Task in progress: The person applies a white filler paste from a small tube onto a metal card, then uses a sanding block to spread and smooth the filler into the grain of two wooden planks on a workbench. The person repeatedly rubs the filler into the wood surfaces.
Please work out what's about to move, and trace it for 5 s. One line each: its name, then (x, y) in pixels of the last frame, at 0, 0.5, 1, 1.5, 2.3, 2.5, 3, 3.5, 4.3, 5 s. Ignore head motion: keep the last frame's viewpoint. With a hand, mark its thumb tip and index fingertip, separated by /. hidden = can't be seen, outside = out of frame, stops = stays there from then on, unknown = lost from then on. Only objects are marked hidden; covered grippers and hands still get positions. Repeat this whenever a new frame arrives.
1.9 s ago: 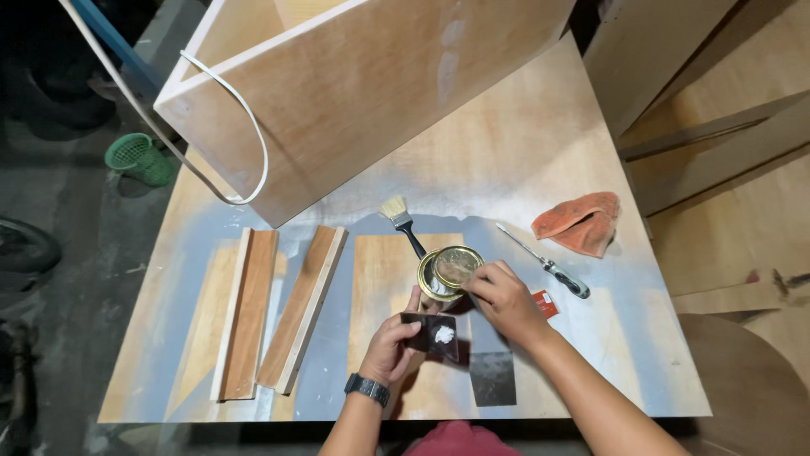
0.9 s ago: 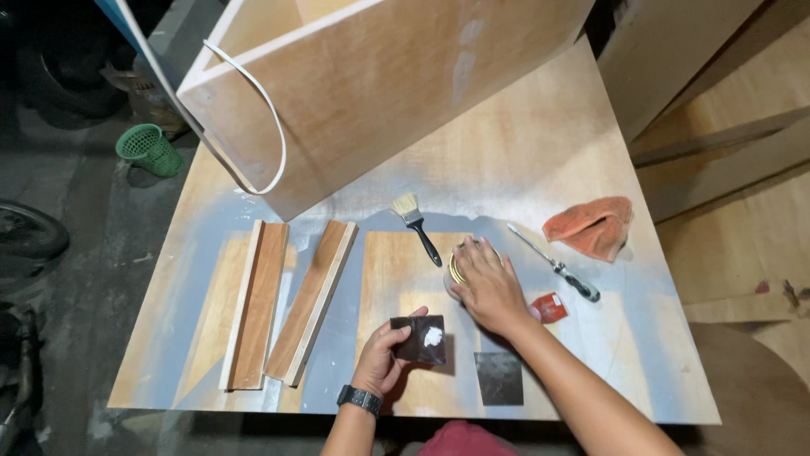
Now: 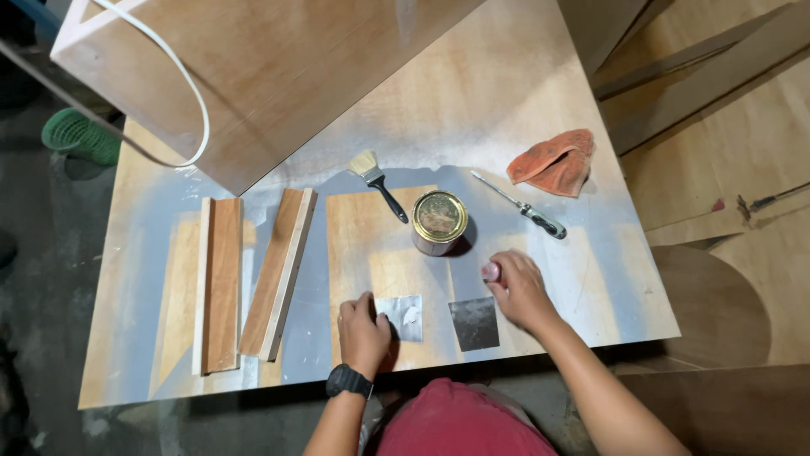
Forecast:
metal scraper card with filler: (400, 318) (394, 315) (394, 315) (394, 315) (394, 315) (394, 315) (396, 322) (414, 304) (477, 285) (479, 284)
small red tube: (492, 271) (433, 324) (423, 326) (442, 311) (475, 290) (481, 290) (467, 293) (496, 280) (527, 277) (531, 272)
small translucent tube cap: hidden (403, 323) (399, 327) (394, 304) (387, 274) stops
left hand: (380, 317)/(367, 295) (411, 328)/(408, 297) (392, 308)/(400, 326) (404, 294)/(419, 321) (396, 282)/(384, 259) (395, 315)/(385, 289) (396, 348)/(382, 316) (410, 294)/(409, 295) (455, 281)/(460, 280) (458, 277)/(463, 275)
right hand: (492, 286)/(490, 262) (430, 346)/(422, 322) (424, 337)/(413, 323) (436, 324)/(436, 306) (471, 292)/(471, 287) (480, 290)/(477, 290) (462, 292)/(459, 291) (498, 271)/(483, 270) (517, 279)/(507, 268) (521, 270)/(518, 267)

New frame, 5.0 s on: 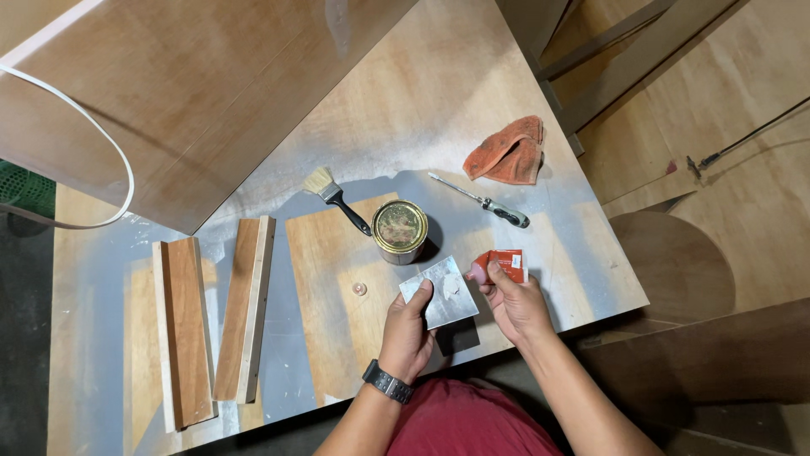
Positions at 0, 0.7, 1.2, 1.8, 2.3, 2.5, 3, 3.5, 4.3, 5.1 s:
small red tube: (497, 267) (498, 269) (495, 270) (493, 271) (490, 270) (490, 270) (489, 271) (488, 273) (485, 276) (476, 277)
right hand: (489, 265)/(486, 262) (490, 265)/(487, 265) (488, 268)/(486, 268) (484, 270)/(481, 269) (483, 266)/(479, 265) (483, 266)/(477, 266) (481, 266)/(476, 267) (481, 269)/(477, 266) (481, 273)/(475, 271) (478, 278)/(466, 276)

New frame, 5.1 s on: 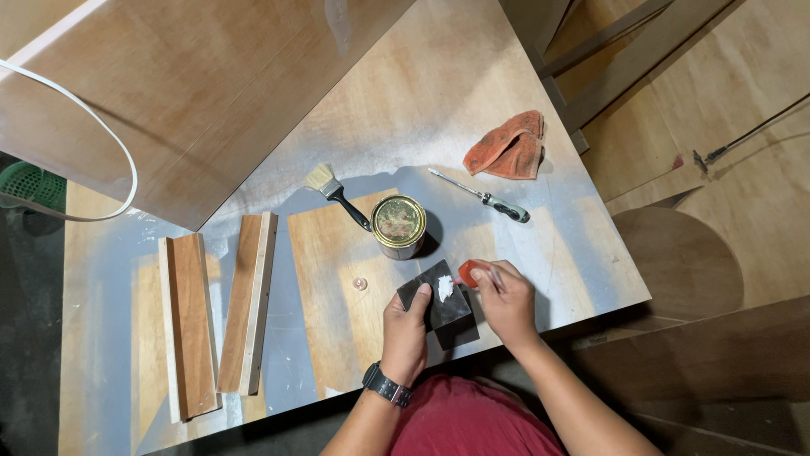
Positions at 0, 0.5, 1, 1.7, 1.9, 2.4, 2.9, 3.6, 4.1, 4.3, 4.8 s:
metal scraper card with filler: (434, 295) (419, 302) (381, 325) (351, 351) (350, 351) (347, 363) (351, 350) (329, 394) (369, 449) (377, 449) (372, 436)
dark metal scraper card: (457, 332) (457, 332) (457, 332) (457, 332) (457, 332) (438, 323) (437, 335) (410, 391) outside outside outside
small red tube: (475, 272) (485, 269) (458, 269) (442, 266) stops
left hand: (425, 286)/(432, 282) (410, 294)/(411, 287) (366, 318)/(370, 312) (334, 347)/(336, 340) (334, 345)/(337, 339) (331, 357)/(337, 353) (336, 339)/(343, 338) (317, 386)/(325, 378) (359, 436)/(368, 431) (367, 437)/(378, 434) (360, 419)/(372, 419)
right hand: (475, 272)/(464, 271) (478, 268)/(487, 258) (461, 271)/(463, 264) (449, 278)/(444, 274) (391, 310)/(386, 307) (450, 333)/(473, 296) (448, 341)/(469, 319) (444, 377)/(440, 349) (453, 413)/(450, 401) (441, 414)/(439, 400) (395, 438)/(389, 433)

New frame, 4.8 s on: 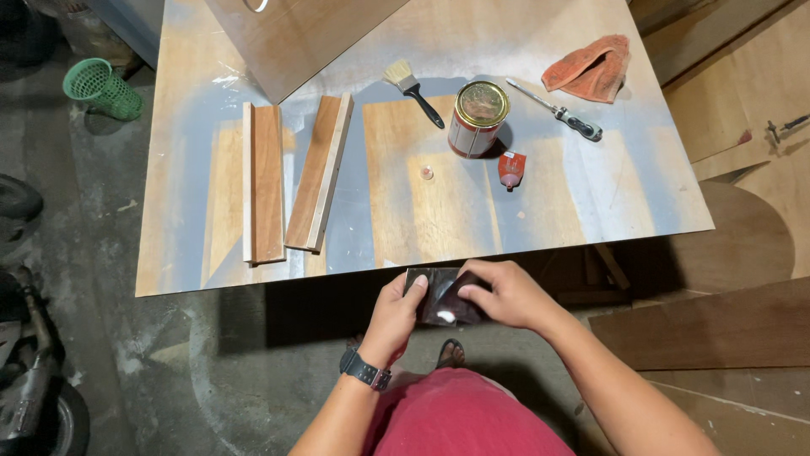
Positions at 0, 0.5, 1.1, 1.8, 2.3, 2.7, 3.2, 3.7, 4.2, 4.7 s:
metal scraper card with filler: (432, 295) (426, 267) (464, 285) (453, 286) (465, 299) (456, 301) (409, 273) (365, 186) (379, 153) (402, 151)
dark metal scraper card: (466, 298) (515, 264) (518, 292) (557, 274) (539, 278) (523, 289) (446, 267) (356, 140) (393, 101) (455, 66)
left hand: (422, 278)/(433, 281) (407, 257)/(417, 251) (449, 271)/(458, 267) (436, 270)/(446, 265) (455, 280)/(465, 287) (446, 279)/(447, 295) (402, 253)/(403, 269) (349, 172)/(358, 172) (363, 138)/(370, 139) (388, 134)/(396, 137)
right hand: (460, 289)/(454, 284) (520, 262)/(521, 251) (529, 313)/(499, 294) (555, 264)/(557, 244) (533, 269)/(529, 259) (514, 276)/(517, 269) (454, 261)/(452, 254) (401, 189)/(388, 176) (447, 168)/(407, 143) (465, 111)/(461, 92)

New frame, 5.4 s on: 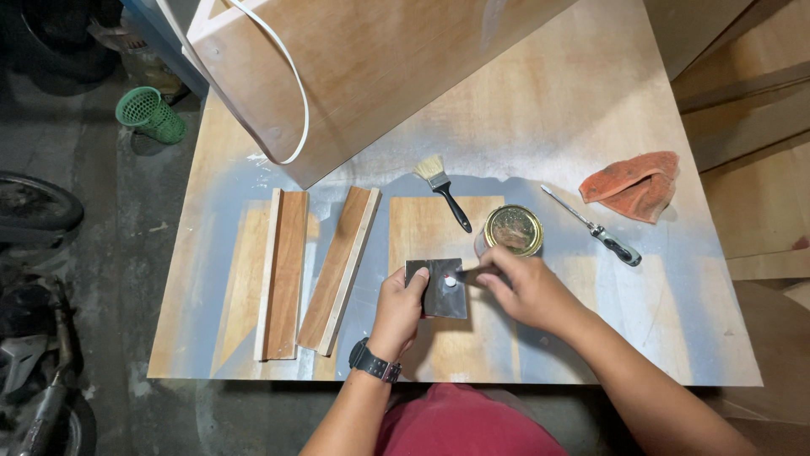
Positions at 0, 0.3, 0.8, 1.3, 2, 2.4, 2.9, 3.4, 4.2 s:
metal scraper card with filler: (437, 288) (435, 289) (443, 298) (440, 293) (427, 305) (413, 300) (410, 299) stops
dark metal scraper card: (477, 274) (473, 288) (475, 283) (472, 284) (462, 282) (445, 283) (450, 280) (444, 278) (433, 283)
left hand: (422, 269)/(429, 274) (424, 271)/(431, 276) (435, 279)/(442, 284) (434, 274)/(440, 278) (416, 289)/(420, 291) (404, 281)/(409, 286) (397, 281)/(401, 287) (399, 284)/(404, 293) (396, 283)/(396, 294)
right hand: (488, 282)/(482, 275) (491, 307)/(463, 297) (511, 308)/(465, 299) (508, 302)/(464, 302) (502, 294)/(455, 303) (484, 298)/(439, 305) (486, 295)/(443, 301) (481, 296)/(436, 299) (464, 299)/(425, 303)

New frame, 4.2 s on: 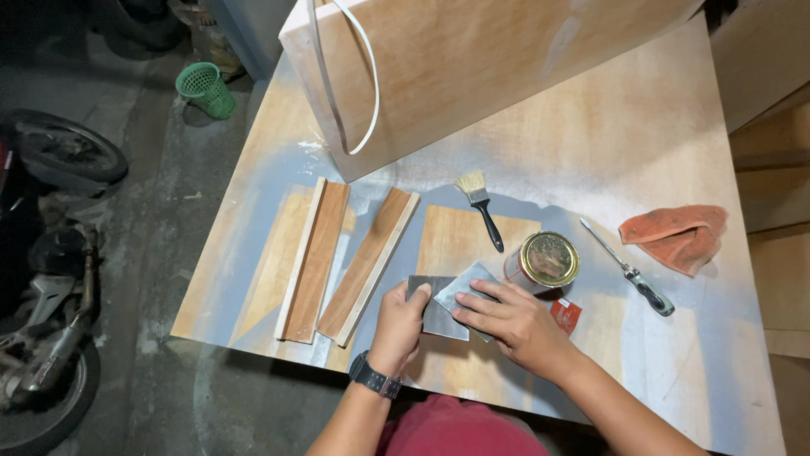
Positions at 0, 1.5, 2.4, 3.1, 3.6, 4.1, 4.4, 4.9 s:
metal scraper card with filler: (435, 308) (441, 308) (439, 287) (449, 292) (436, 291) (444, 302) (445, 305) (426, 281)
dark metal scraper card: (466, 293) (476, 287) (485, 292) (488, 284) (521, 277) (504, 281) (498, 290) (507, 278)
left hand: (427, 287)/(427, 298) (418, 283)/(429, 306) (421, 271)/(431, 272) (432, 273)/(442, 271) (421, 268)/(433, 273) (431, 276)/(438, 289) (431, 279)/(436, 292) (410, 262)/(418, 263)
right hand: (494, 314)/(456, 311) (481, 284)/(479, 278) (515, 319)/(498, 301) (520, 327)/(481, 296) (534, 271)/(536, 252) (513, 276)/(508, 262) (502, 283)/(500, 271) (514, 286)/(520, 282)

